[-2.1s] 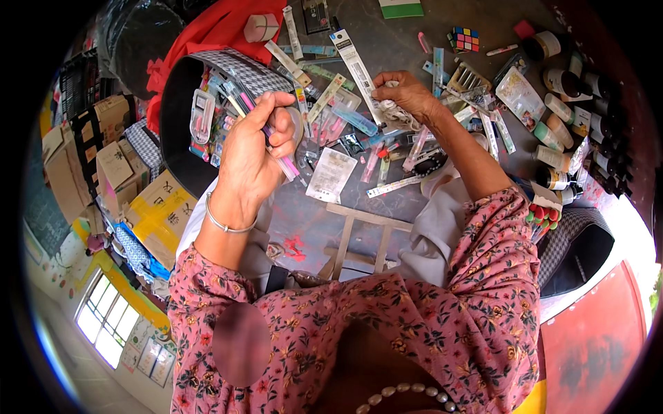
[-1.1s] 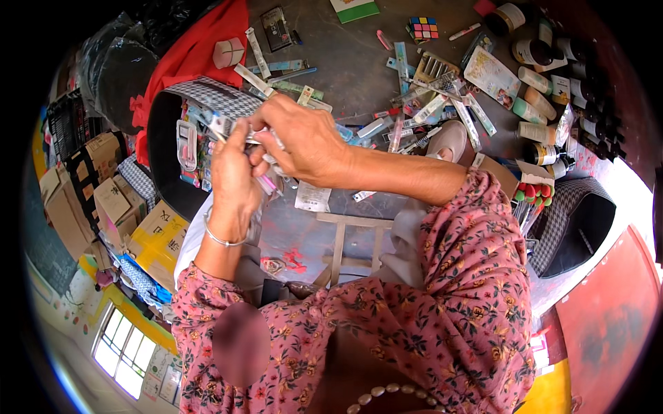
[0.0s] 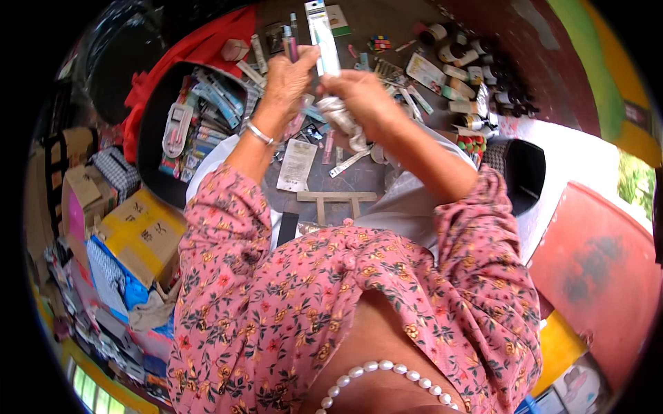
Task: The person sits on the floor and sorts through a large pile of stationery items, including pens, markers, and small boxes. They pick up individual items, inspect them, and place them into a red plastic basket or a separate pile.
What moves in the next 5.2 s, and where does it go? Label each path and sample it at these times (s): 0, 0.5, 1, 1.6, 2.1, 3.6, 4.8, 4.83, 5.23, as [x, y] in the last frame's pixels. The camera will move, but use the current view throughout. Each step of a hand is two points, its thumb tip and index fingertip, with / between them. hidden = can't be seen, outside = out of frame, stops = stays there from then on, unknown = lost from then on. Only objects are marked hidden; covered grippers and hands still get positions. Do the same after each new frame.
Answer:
bunch of pink and purple pens: [293, 67] [265, 64] [301, 76] [321, 73] [308, 74] [264, 60] [264, 75] stops
crumpled grey-white rag: [340, 119] [332, 105] [395, 69] [378, 76] [378, 71] [352, 96] [355, 96] [355, 104] [333, 160]
long white refill packet with yellow label: [323, 41] [289, 61] [327, 69] [345, 66] [360, 52] [290, 53] [330, 67] [328, 74] [311, 134]
left hand: [318, 50]/[319, 58] [288, 53]/[292, 65] [327, 66]/[328, 77] [346, 79]/[343, 92] [341, 86]/[333, 92] [291, 36]/[283, 38] [247, 26]/[257, 29] stops
right hand: [325, 82]/[320, 93] [329, 64]/[328, 76] [399, 22]/[384, 34] [364, 36]/[359, 37] [373, 24]/[361, 30] [322, 74]/[331, 79] [341, 83]/[343, 88] [340, 92]/[343, 97] [321, 150]/[320, 151]

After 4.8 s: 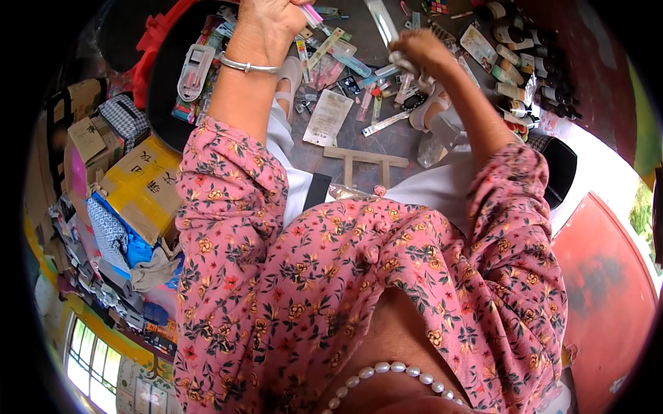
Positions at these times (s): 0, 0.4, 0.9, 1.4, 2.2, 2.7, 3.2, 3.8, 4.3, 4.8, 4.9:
bunch of pink and purple pens: [306, 10] [303, 7] outside outside outside outside outside outside outside outside [370, 12]
crumpled grey-white rag: [406, 62] [368, 119] hidden hidden outside [428, 50] hidden hidden [421, 34] [467, 13] [463, 17]
long white refill packet with yellow label: [382, 23] [348, 88] [336, 92] stops
light blue refill packets: [424, 30] [424, 30] [424, 30] [424, 30] [424, 30] [424, 30] [424, 30] [414, 26] [412, 13] outside outside
left hand: outside outside outside outside outside outside outside outside outside outside [417, 13]/[407, 15]
right hand: [391, 46]/[393, 52] [357, 106]/[355, 107] [389, 85]/[391, 85] [415, 56]/[414, 56] [367, 16]/[367, 6] [416, 16]/outside [459, 13]/[463, 13] [421, 35]/[423, 31] [407, 6]/[409, 8] outside outside

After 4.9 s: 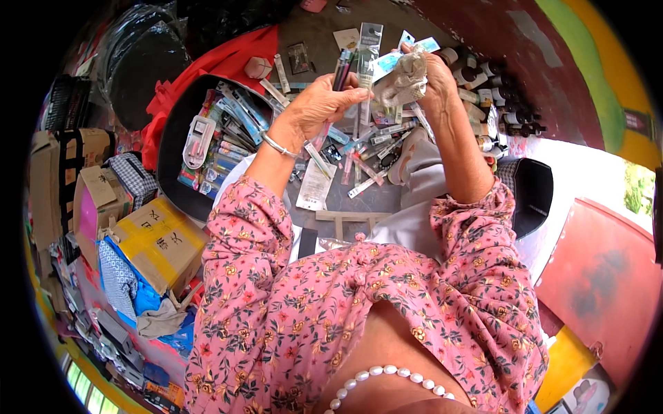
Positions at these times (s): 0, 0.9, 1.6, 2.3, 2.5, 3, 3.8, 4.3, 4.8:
bunch of pink and purple pens: [334, 95] [332, 80] [329, 90] [320, 79] [312, 74] [287, 64] [284, 68] [330, 59] hidden
crumpled grey-white rag: [402, 81] [381, 97] [410, 81] [387, 134] [366, 134] [389, 117] [384, 93] [383, 123] [374, 122]
clear grey refill packet: [366, 78] [349, 57] [343, 72] [326, 56] [322, 52] hidden hidden hidden hidden
light blue refill packets: [402, 59] [367, 82] [356, 86] [344, 65] [340, 62] [309, 75] [310, 72] [348, 65] [315, 67]
left hand: [364, 91]/[358, 92] [361, 84]/[354, 86] [364, 96]/[358, 96] [350, 81]/[345, 82] [343, 78]/[334, 80] [319, 61]/[322, 69] [299, 48]/[311, 50] [354, 60]/[355, 70] [319, 61]/[325, 65]
right hand: [406, 42]/[404, 46] [361, 73]/[369, 70] [404, 39]/[402, 43] [350, 100]/[349, 107] [342, 110]/[343, 114] [341, 117]/[346, 113] [377, 67]/[374, 72] [350, 97]/[347, 95] [342, 95]/[343, 98]

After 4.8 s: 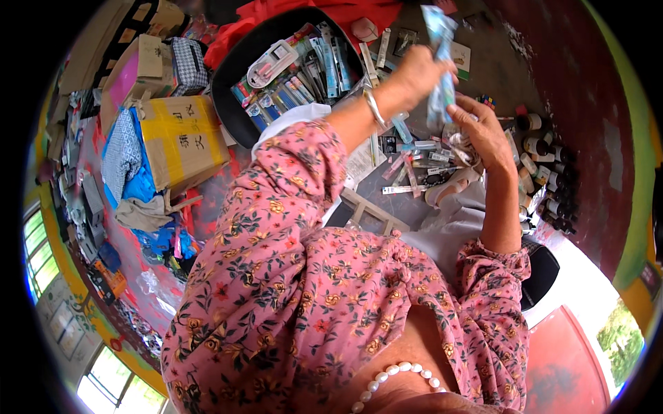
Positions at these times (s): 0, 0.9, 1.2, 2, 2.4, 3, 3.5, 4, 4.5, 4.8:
crumpled grey-white rag: [463, 147] [463, 151] [466, 157] [459, 151] [456, 147] [454, 145] [447, 142] [451, 144] [457, 146] [447, 160]
light blue refill packets: [440, 67] [265, 81] [287, 87] [291, 78] [314, 47] [289, 75] [291, 93] [288, 93] [312, 81] [312, 81]
left hand: [448, 65]/[449, 70] [277, 78]/[272, 84] [301, 90]/[292, 93] [301, 90]/[296, 92] [343, 74]/[317, 67] [307, 96]/[304, 94] [308, 107]/[299, 111] [306, 102]/[297, 105] [301, 114]/[300, 115] [288, 82]/[291, 88]
right hand: [452, 107]/[447, 108] [458, 115]/[458, 115] [452, 120]/[454, 119] [448, 111]/[450, 110] [446, 109]/[450, 109] [446, 108]/[449, 108] [441, 109]/[444, 109] [445, 108]/[447, 107] [449, 110]/[450, 109] [441, 120]/[442, 120]

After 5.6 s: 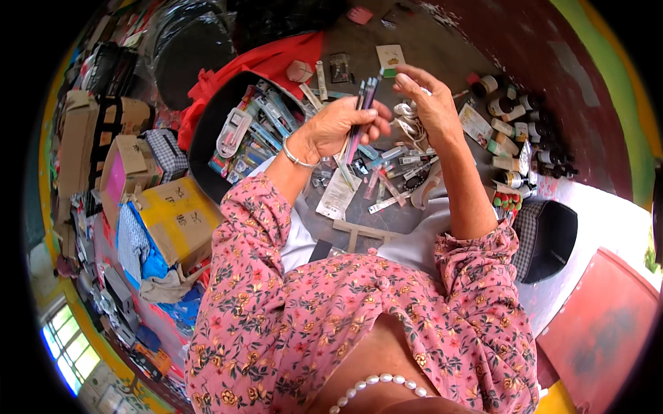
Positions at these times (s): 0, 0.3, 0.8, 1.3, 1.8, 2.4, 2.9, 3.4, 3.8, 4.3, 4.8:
bunch of pink and purple pens: [360, 116] [380, 157] [353, 109] [350, 105] [359, 102] [320, 89] [336, 99] [357, 102] stops
crumpled grey-white rag: [411, 122] [424, 159] [399, 175] [383, 178] [386, 174] [452, 111] [423, 147] hidden hidden hidden hidden
slim white pen: [407, 119] [407, 119] [407, 119] [407, 119] [407, 119] [407, 119] [407, 119] [416, 112] [462, 95] [456, 90] [470, 92]
white pen with pink grip: [460, 93] [460, 93] [460, 93] [460, 93] [460, 93] [460, 93] [460, 93] [460, 93] [460, 93] [471, 94] [476, 95]
left hand: [377, 111]/[387, 115] [406, 146]/[407, 154] [363, 84]/[373, 96] [359, 84]/[367, 106] [370, 95]/[368, 122] [333, 74]/[344, 81] [346, 93]/[355, 100] [360, 100]/[368, 106] [363, 105]/[369, 110] [368, 103]/[375, 109] [366, 108]/[370, 114]
right hand: [402, 79]/[398, 76] [396, 119]/[401, 123] [364, 137]/[363, 151] [349, 141]/[354, 156] [353, 133]/[354, 149] [462, 73]/[457, 83] [421, 139]/[415, 132] [396, 126]/[396, 123] [446, 111]/[452, 107] [451, 102]/[454, 102] [461, 98]/[462, 103]

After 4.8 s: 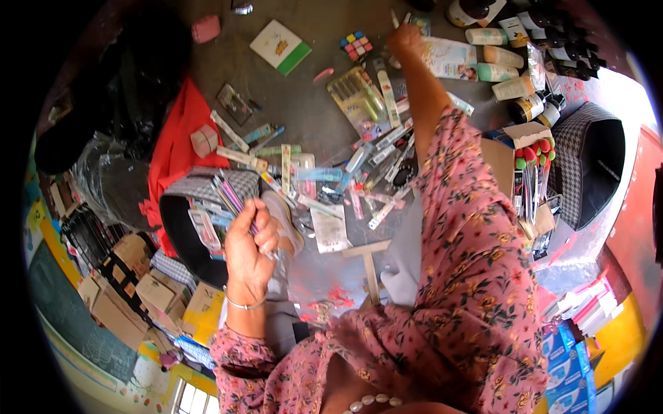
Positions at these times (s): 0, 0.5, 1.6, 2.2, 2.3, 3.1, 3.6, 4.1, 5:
slim white pen: [395, 21] [379, 35] [276, 219] [287, 223] [284, 225] [290, 221] stops
white pen with pink grip: [406, 20] [383, 31] [265, 211] [277, 212] [274, 215] [280, 211] stops
small blue blister pack: [421, 25] [419, 30] [416, 48] stops
cream refill packet: [388, 98] [388, 98] [388, 98] [369, 108] hidden hidden hidden hidden hidden
long white refill packet: [436, 108] [436, 108] [436, 108] [436, 108] [436, 108] [452, 81] [370, 138] [368, 154] [368, 154]
white and mint refill packet: [461, 103] [461, 103] [461, 103] [461, 103] [461, 103] [461, 103] [461, 103] [448, 93] [430, 98]
left hand: [250, 203]/[259, 207] [256, 203]/[264, 207] [252, 193]/[257, 205] [263, 195]/[268, 205] [259, 198]/[265, 208] [266, 196]/[272, 206] stops
right hand: [396, 28]/[403, 32] [393, 42]/[396, 41] [345, 135]/[356, 132] [368, 126]/[379, 122] [390, 113]/[395, 108] [453, 95]/[454, 91] [366, 151]/[370, 139] [451, 104]/[453, 99] [445, 120]/[448, 112]

